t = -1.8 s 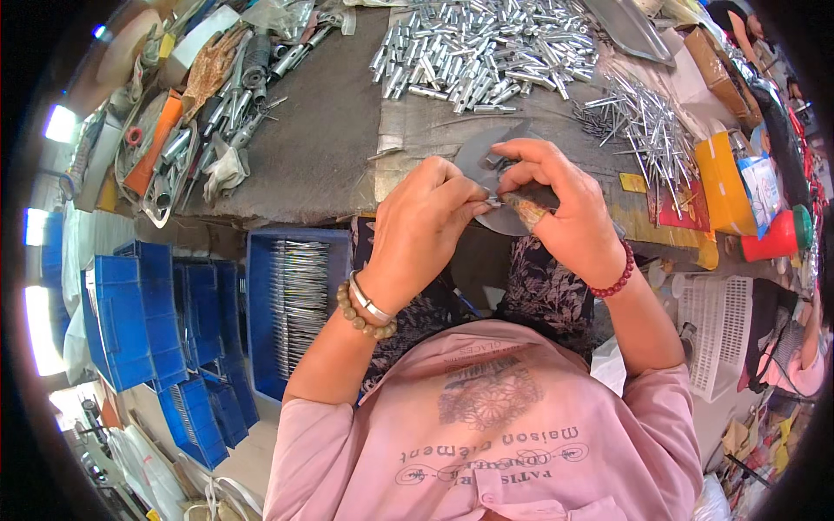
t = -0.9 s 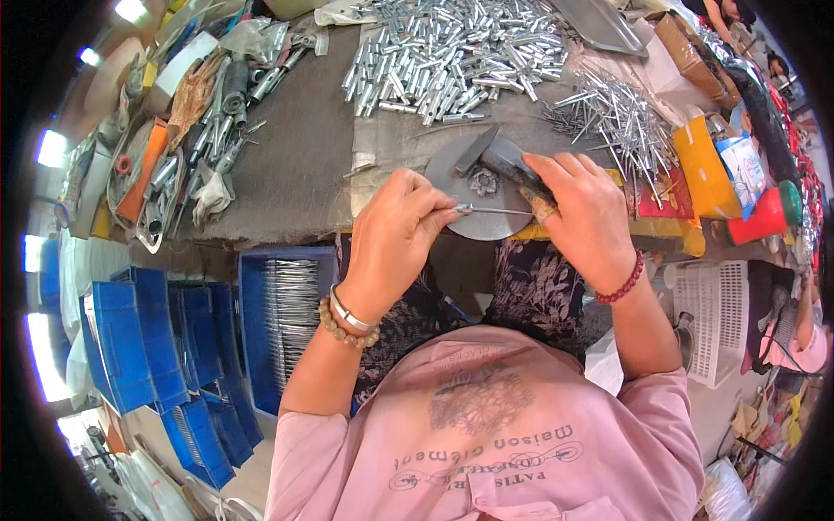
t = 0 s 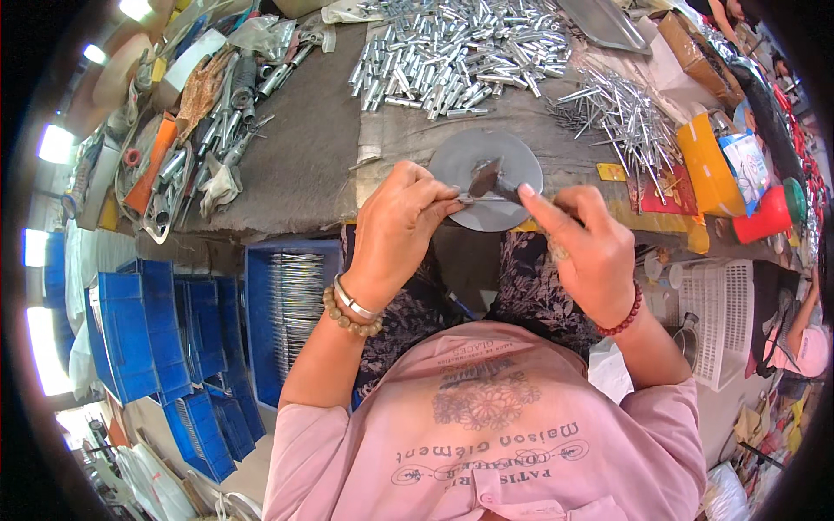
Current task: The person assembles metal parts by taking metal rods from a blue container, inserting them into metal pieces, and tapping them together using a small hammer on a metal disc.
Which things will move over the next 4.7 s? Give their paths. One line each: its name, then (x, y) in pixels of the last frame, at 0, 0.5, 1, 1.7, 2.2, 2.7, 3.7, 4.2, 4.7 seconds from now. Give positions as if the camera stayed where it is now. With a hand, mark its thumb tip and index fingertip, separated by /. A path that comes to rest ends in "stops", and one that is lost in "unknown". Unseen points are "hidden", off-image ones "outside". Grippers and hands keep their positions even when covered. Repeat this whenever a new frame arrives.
small dark hammer: (506, 190) (518, 167) stops
silver socket with thin rod attached: (472, 199) (476, 208) (467, 225) (296, 314) hidden hidden hidden hidden hidden
silver metal socket: hidden hidden hidden hidden hidden hidden (434, 171) (451, 194) (461, 199)
left hand: (448, 206)/(450, 193) (447, 213)/(451, 192) (451, 233)/(425, 189) (304, 313)/(287, 310) (289, 317)/(275, 321) (321, 165)/(318, 149) (436, 165)/(435, 148) (439, 205)/(442, 191) (447, 206)/(452, 190)
right hand: (560, 230)/(525, 189) (529, 239)/(525, 219) (493, 291)/(474, 268) (529, 217)/(512, 194) (536, 216)/(521, 195) (509, 249)/(488, 227) (592, 133)/(588, 129) (521, 205)/(515, 190) (528, 210)/(521, 202)

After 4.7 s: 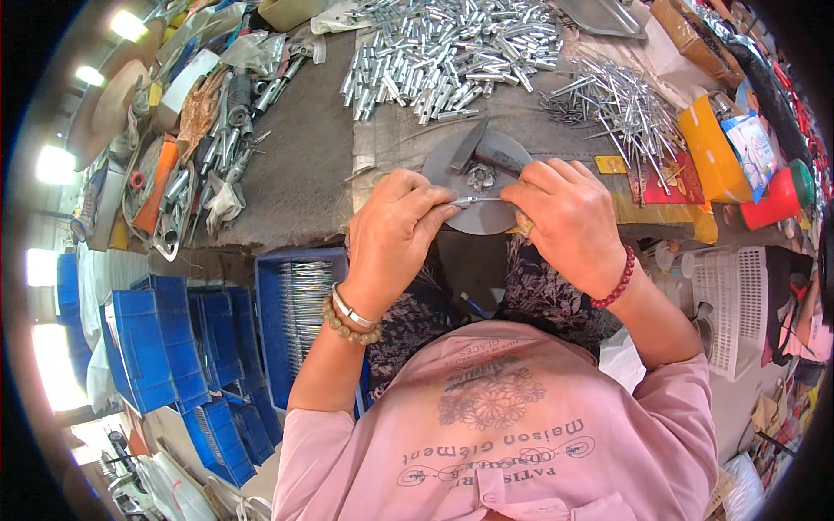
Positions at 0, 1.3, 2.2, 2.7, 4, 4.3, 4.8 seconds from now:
small dark hammer: (500, 159) (500, 159) (500, 159) (500, 159) (498, 188) (501, 167) (525, 174)
thin metal rod: (491, 199) (504, 200) hidden hidden (494, 200) (500, 204) (484, 249)
left hand: (444, 210)/(447, 194) (443, 213)/(446, 196) (447, 209)/(452, 195) (442, 221)/(442, 209) (452, 212)/(448, 198) (446, 214)/(449, 196) (448, 236)/(435, 193)
right hand: (525, 209)/(517, 202) (587, 126)/(580, 115) (489, 200)/(451, 143) (462, 223)/(416, 179) (564, 224)/(513, 188) (552, 200)/(517, 167) (502, 287)/(488, 265)

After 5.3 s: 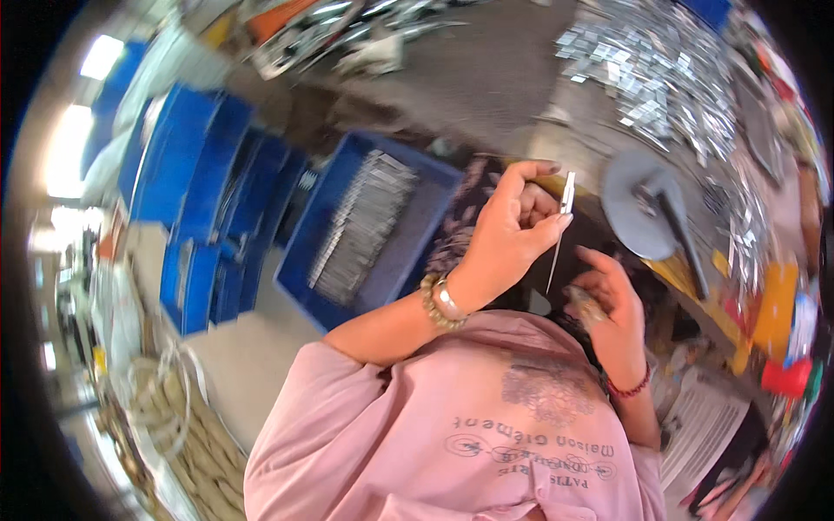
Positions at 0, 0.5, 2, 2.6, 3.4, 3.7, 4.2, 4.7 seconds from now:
silver metal socket: (568, 193) (338, 236) hidden (621, 200) (609, 208) (610, 208) (607, 210) (589, 202)
thin metal rod: hidden hidden hidden (732, 244) (635, 227) (637, 225) (627, 221) hidden
left hand: (557, 219)/(540, 169) (353, 232)/(337, 226) (591, 115)/(599, 88) (619, 209)/(621, 192) (594, 205)/(605, 194) (593, 204)/(604, 193) (592, 210)/(601, 198) (576, 203)/(587, 192)
right hand: (573, 299)/(576, 256) (564, 296)/(555, 264) (644, 303)/(652, 272) (723, 239)/(731, 227) (650, 254)/(653, 242) (654, 249)/(654, 238) (649, 237)/(646, 228) (683, 201)/(685, 200)

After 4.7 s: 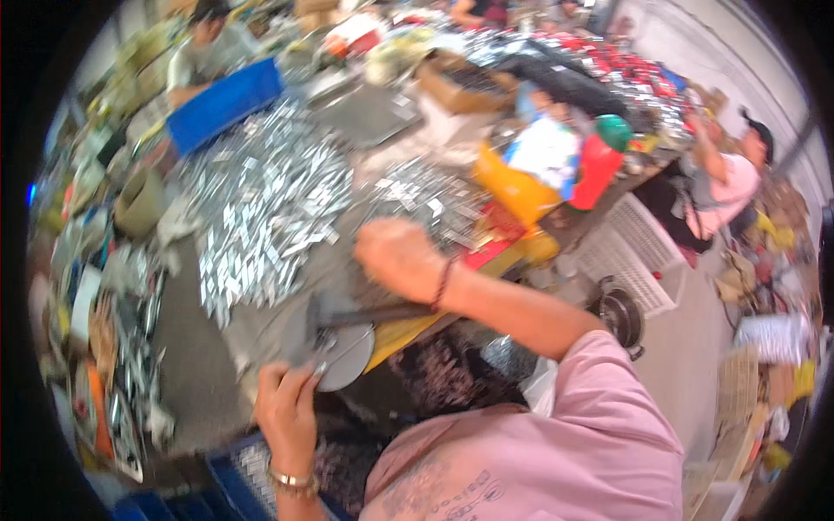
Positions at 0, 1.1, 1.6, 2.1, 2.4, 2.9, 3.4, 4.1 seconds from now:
small dark hammer: (365, 317) (365, 317) (365, 317) (365, 317) (351, 302) (344, 340) (347, 339) (353, 316)
silver metal socket: (318, 371) (325, 360) stops
left hand: (314, 381)/(308, 371) (315, 373)/(312, 364) (324, 371)/(317, 360) stops
right hand: (372, 263)/(373, 259) (333, 351)/(312, 335) (345, 351)/(303, 326) (338, 361)/(293, 353) (385, 316)/(351, 293) (403, 342)/(349, 335) (404, 341)/(352, 339) (409, 328)/(345, 311)

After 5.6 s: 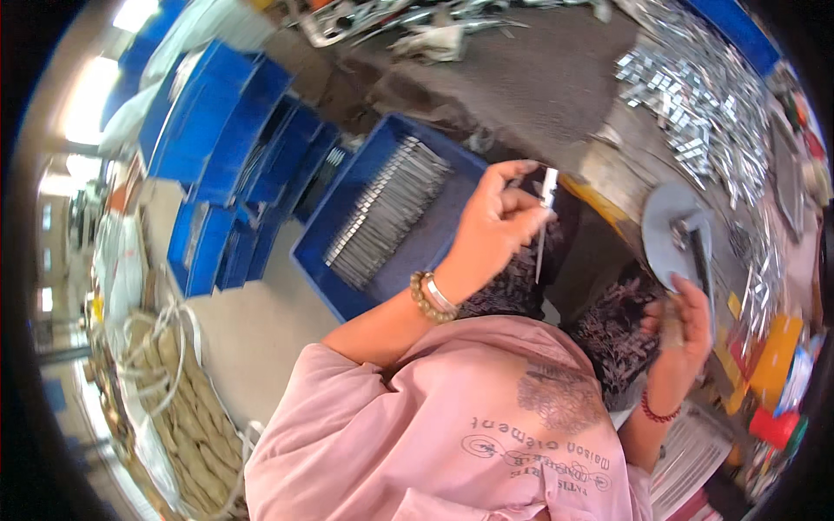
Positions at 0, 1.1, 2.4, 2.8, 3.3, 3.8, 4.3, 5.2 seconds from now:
silver metal socket: hidden hidden (653, 209) (642, 229) (649, 233) (644, 238) (646, 239) (653, 235)
thin metal rod: hidden hidden (730, 274) (665, 253) (666, 251) (667, 263) (671, 265) hidden
left hand: (537, 211)/(522, 170) (391, 136)/(389, 132) (651, 210)/(656, 195) (629, 229)/(638, 214) (635, 229)/(643, 219) (632, 233)/(646, 225) stops
right hand: (662, 308)/(668, 277) (673, 300)/(676, 274) (725, 290)/(734, 281) (674, 288)/(675, 271) (674, 280)/(675, 273) (704, 274)/(707, 259) (727, 253)/(730, 245) (669, 257)/(690, 204)

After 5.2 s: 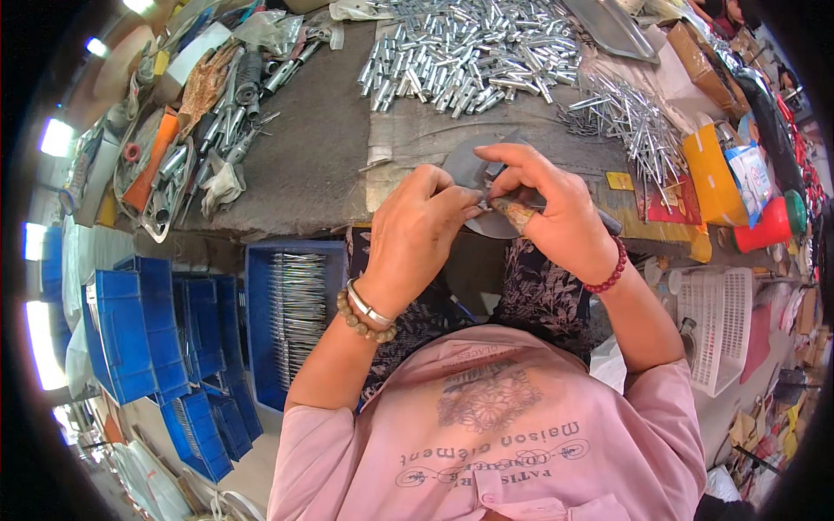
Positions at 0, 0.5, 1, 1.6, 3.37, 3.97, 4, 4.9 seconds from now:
small dark hammer: (511, 176) (511, 176) (552, 181) (515, 179) (537, 171) stops
silver metal socket: (481, 199) (481, 202) (480, 203) (459, 204) (333, 258) hidden hidden hidden
thin metal rod: hidden hidden (523, 205) (490, 204) (371, 289) hidden hidden hidden
left hand: (467, 211)/(470, 197) (472, 210)/(470, 197) (463, 211)/(466, 194) (447, 212)/(453, 198) (346, 274)/(317, 259) (292, 331)/(279, 336) (291, 330)/(279, 336) (467, 111)/(472, 72)
right hand: (509, 205)/(482, 150) (506, 217)/(470, 169) (583, 222)/(565, 171) (542, 212)/(525, 181) (541, 214)/(526, 191) (552, 207)/(535, 187) (552, 209)/(534, 190) (529, 270)/(511, 250)

